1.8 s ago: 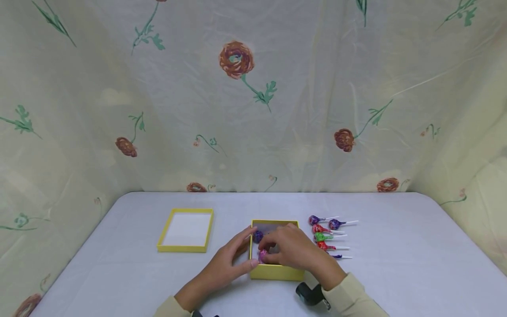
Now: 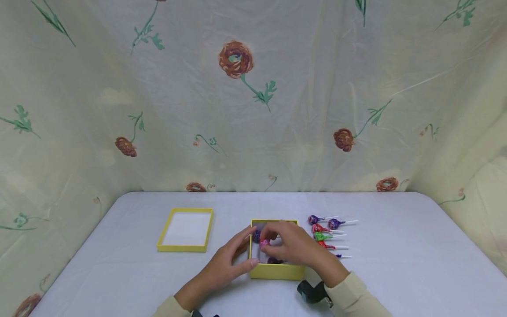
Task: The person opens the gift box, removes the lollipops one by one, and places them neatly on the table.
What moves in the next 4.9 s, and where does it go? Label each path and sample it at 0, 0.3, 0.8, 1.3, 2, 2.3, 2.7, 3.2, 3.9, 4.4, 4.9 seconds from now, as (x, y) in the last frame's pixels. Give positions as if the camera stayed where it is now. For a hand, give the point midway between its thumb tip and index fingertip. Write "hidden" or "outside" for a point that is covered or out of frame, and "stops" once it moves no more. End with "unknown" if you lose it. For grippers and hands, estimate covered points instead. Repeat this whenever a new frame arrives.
pink lollipop: (265, 244) (266, 239) (271, 230) (288, 220) (308, 215) (315, 212) (325, 212) (332, 213) (340, 218) (342, 225) (342, 229)
right hand: (266, 239) (267, 234) (272, 224) (288, 215) (308, 213) (314, 211) (323, 210) (330, 211) (337, 215) (338, 222) (339, 226)

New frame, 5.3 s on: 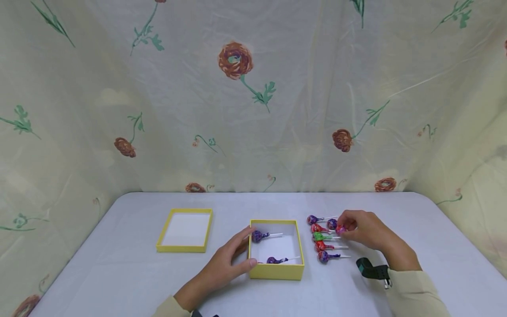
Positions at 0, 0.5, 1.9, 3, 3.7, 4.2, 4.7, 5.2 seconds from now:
right hand: (338, 226) (338, 229) (336, 221) (301, 223) (282, 236) (275, 245) (273, 250) (273, 253)

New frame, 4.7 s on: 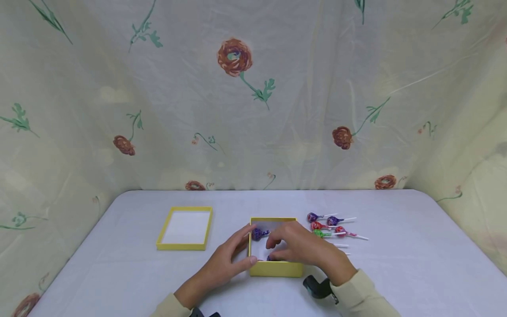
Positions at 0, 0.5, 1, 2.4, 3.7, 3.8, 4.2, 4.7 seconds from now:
purple lollipop: (271, 258) (270, 258) (270, 258) (270, 254) (286, 229) (289, 228) (301, 226) (315, 224)
right hand: (273, 248) (273, 251) (274, 252) (274, 249) (288, 227) (290, 226) (302, 224) (314, 223)

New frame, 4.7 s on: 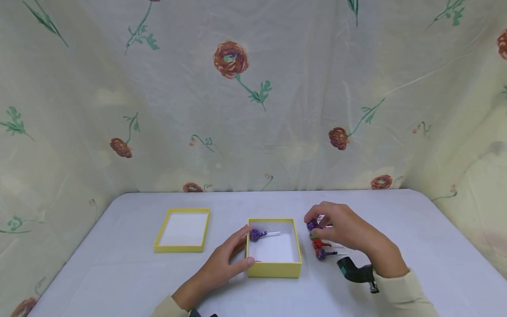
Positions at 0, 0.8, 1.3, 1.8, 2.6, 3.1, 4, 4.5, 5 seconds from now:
purple lollipop: (312, 225) (330, 224) (335, 229) (337, 231) (337, 235) (336, 239) stops
right hand: (311, 223) (327, 221) (331, 225) (335, 226) (335, 230) (335, 232) (335, 233) (331, 229) (316, 224)

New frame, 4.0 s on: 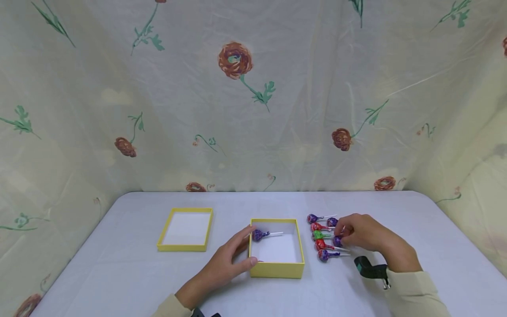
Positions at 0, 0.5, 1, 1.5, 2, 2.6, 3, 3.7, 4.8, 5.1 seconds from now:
right hand: (338, 234) (334, 230) (319, 225) (298, 226) (280, 236) (266, 250) (265, 252) (265, 255) (268, 254) (269, 252)

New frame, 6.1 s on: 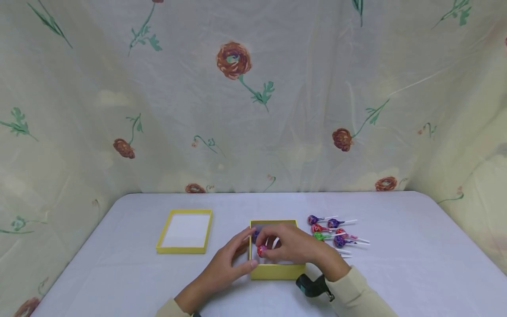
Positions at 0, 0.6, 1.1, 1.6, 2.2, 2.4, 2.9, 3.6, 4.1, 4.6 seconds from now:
red lollipop: (261, 251) (264, 244) (270, 239) (281, 242) (300, 243) (306, 242) (328, 246) (346, 248) stops
right hand: (265, 245) (267, 238) (271, 234) (282, 237) (301, 239) (307, 239) (328, 240) (342, 241) stops

